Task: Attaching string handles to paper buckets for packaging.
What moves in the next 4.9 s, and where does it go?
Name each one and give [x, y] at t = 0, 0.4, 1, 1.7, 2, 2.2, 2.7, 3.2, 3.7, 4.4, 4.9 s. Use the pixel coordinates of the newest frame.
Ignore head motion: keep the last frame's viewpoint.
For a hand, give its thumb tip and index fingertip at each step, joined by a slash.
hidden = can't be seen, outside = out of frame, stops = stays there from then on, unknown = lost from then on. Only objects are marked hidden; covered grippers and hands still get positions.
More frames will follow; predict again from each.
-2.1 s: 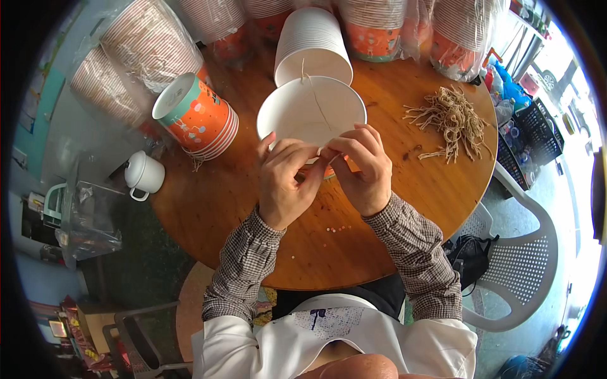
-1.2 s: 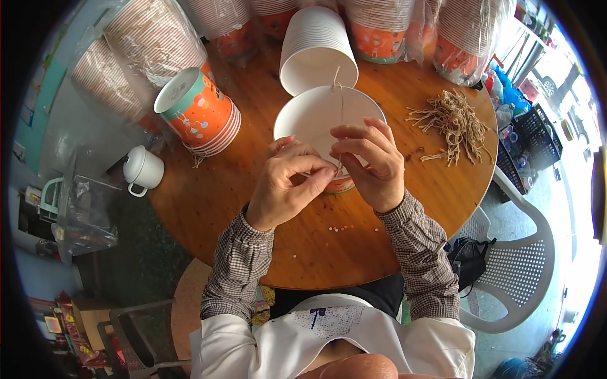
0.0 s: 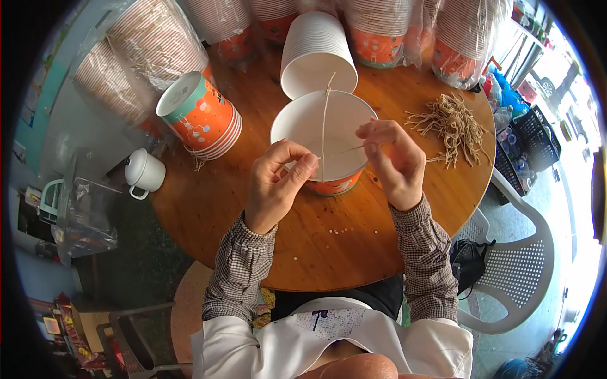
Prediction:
piece of twine: [323, 135] [328, 141] [335, 135] [330, 137] [324, 138] [323, 138] [333, 137] [329, 141] [338, 141] [338, 135] [386, 107]
left hand: [319, 161]/[312, 170] [320, 165]/[327, 157] [315, 155]/[317, 153] [315, 156]/[315, 152] [310, 157]/[314, 158] [309, 156]/[313, 157] [322, 161]/[320, 155] [304, 170]/[301, 170] [317, 171]/[312, 160] [327, 163]/[321, 162] [331, 173]/[324, 174]
right hand: [369, 148]/[369, 145] [334, 163]/[330, 154] [333, 158]/[332, 149] [333, 159]/[335, 150] [329, 161]/[330, 151] [327, 165]/[326, 153] [333, 156]/[337, 147] [344, 142]/[348, 136] [344, 148]/[345, 140] [348, 157]/[344, 144] [397, 107]/[399, 101]

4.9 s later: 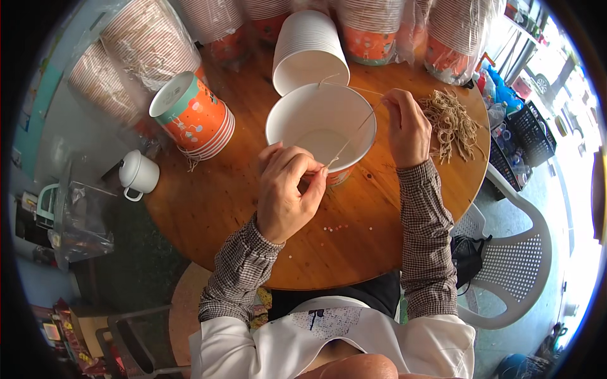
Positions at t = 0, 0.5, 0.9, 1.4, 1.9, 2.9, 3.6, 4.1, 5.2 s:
orange paper bucket with white inside: [321, 130] [298, 119] [232, 79] [177, 103] [188, 113] stops
piece of twine: [377, 102] [339, 136] hidden hidden hidden hidden hidden hidden hidden
piece of twine: hidden hidden hidden hidden hidden hidden [366, 135] [388, 117] [393, 137]
bundle of twine pieces: [450, 121] [450, 121] [450, 121] [450, 121] [450, 121] [450, 121] [450, 121] [459, 115] [465, 113]
left hand: [324, 169]/[316, 171] [301, 152]/[301, 149] [182, 119]/[183, 118] [169, 145]/[168, 145] [179, 119]/[166, 105] [341, 154]/[341, 148] [359, 127]/[357, 131] [338, 119]/[341, 126] [311, 131]/[321, 155]
right hand: [390, 103]/[391, 97] [356, 136]/[349, 127] [342, 157]/[332, 141] [336, 160]/[328, 146] [397, 118]/[396, 113] [396, 110]/[400, 106] [373, 130]/[373, 128] [440, 115]/[439, 107] [330, 149]/[330, 147]

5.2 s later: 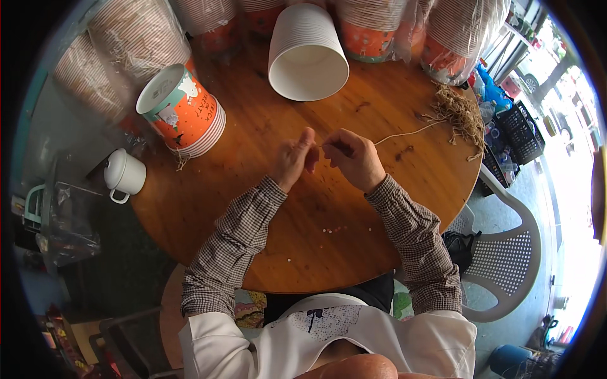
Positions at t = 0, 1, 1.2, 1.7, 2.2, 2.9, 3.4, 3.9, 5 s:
orange paper bucket with white inside: [308, 71] [308, 71] [309, 71] [306, 71] [305, 72] [304, 85] [293, 100] [305, 90] [310, 93]
piece of twine: [393, 136] [404, 133] [402, 132] [400, 130] [404, 130] [412, 129] [401, 123] [390, 128] [393, 129]
left hand: [309, 128]/[317, 153] [276, 91]/[267, 84] [273, 88]/[265, 81] [277, 90]/[268, 86] [278, 94]/[271, 89] [267, 101]/[258, 98] [243, 97]/[236, 93] [293, 133]/[287, 117] [312, 140]/[309, 121]
right hand: [328, 148]/[327, 145] [375, 93]/[373, 92] [362, 83]/[361, 82] [358, 76]/[355, 77] [361, 79]/[356, 81] [370, 91]/[366, 94] [351, 115]/[348, 116] [334, 127]/[333, 124] [333, 133]/[335, 130]

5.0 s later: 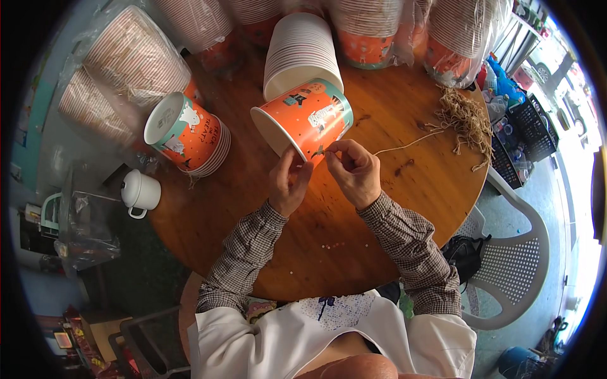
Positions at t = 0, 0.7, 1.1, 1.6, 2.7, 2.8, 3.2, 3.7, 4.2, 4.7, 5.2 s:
piece of twine: [389, 150] [385, 152] [384, 152] [385, 151] [388, 153] [390, 154] [352, 150] [341, 150] [338, 151] [338, 149] [342, 144]
left hand: [310, 162]/[307, 143] [313, 164]/[307, 143] [314, 164]/[309, 144] [311, 165]/[314, 155] [310, 142]/[312, 133] [311, 142]/[314, 136] [327, 154]/[328, 151] [319, 147]/[317, 148] [319, 146]/[317, 147] [326, 153]/[326, 148] [323, 155]/[320, 149]
right hand: [329, 156]/[331, 153] [325, 161]/[328, 157] [325, 160]/[330, 156] [325, 162]/[323, 155] [342, 149]/[339, 141] [340, 151]/[337, 144] [337, 151]/[337, 144] [331, 159]/[334, 146] [331, 158]/[336, 149] [343, 146]/[346, 150] [353, 138]/[359, 137]

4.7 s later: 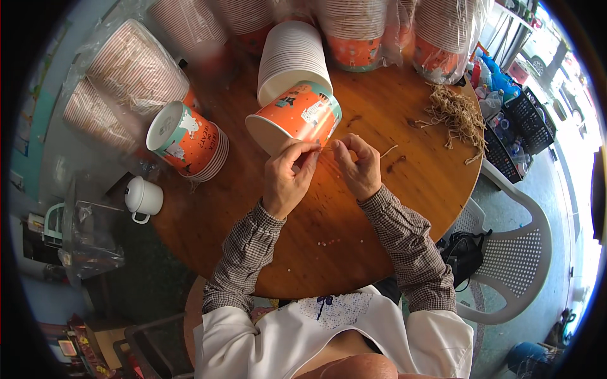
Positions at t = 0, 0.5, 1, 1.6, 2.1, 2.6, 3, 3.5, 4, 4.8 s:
orange paper bucket with white inside: [294, 120] [294, 123] [294, 128] [298, 124] [292, 123] [296, 123] [299, 123] [307, 122] stops
piece of twine: [328, 149] [331, 143] [331, 170] [322, 182] [314, 181] [316, 181] [314, 181] [313, 182] [314, 186] [318, 181]
left hand: [317, 153]/[316, 148] [313, 154]/[311, 149] [313, 152]/[311, 148] [319, 154]/[319, 150] [311, 147]/[311, 143] [311, 149]/[310, 143] [308, 149]/[311, 152] [305, 144]/[310, 151] [310, 148]/[314, 151] [315, 153]/[313, 151]
right hand: [333, 146]/[337, 149] [341, 137]/[347, 135] [339, 144]/[342, 140] [322, 143]/[327, 145] [319, 151]/[318, 149] [323, 153]/[325, 147] [320, 155]/[320, 147] [319, 158]/[319, 148] [321, 156]/[319, 148] [332, 143]/[335, 140]

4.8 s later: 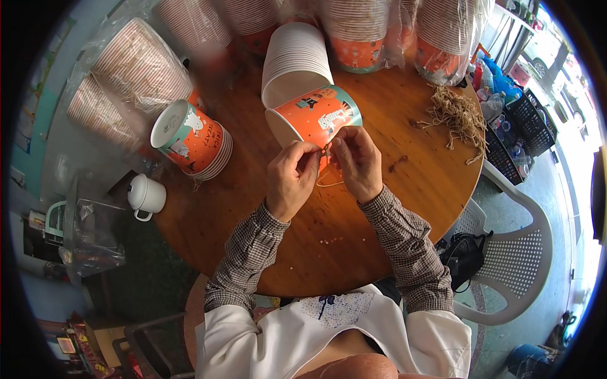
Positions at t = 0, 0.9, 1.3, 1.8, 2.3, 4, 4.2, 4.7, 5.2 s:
orange paper bucket with white inside: [313, 123] [313, 123] [312, 124] [351, 162] [349, 155] [313, 169] [312, 163] [339, 195] [323, 164]
piece of twine: [322, 179] [330, 169] [330, 169] [359, 152] [377, 137] [357, 162] [382, 107] [363, 176] [340, 161]
left hand: [319, 152]/[317, 149] [325, 158]/[325, 149] [316, 155]/[314, 150] [314, 164]/[318, 157] [289, 164]/[304, 167] [355, 161]/[348, 156] [356, 188]/[350, 168] [299, 182]/[303, 170] [308, 182]/[314, 164]
right hand: [336, 142]/[338, 139] [331, 152]/[332, 148] [345, 133]/[340, 128] [411, 130]/[395, 118] [465, 87]/[458, 76] [367, 156]/[362, 152] [411, 107]/[413, 104] [390, 166]/[386, 164] [323, 235]/[328, 230]

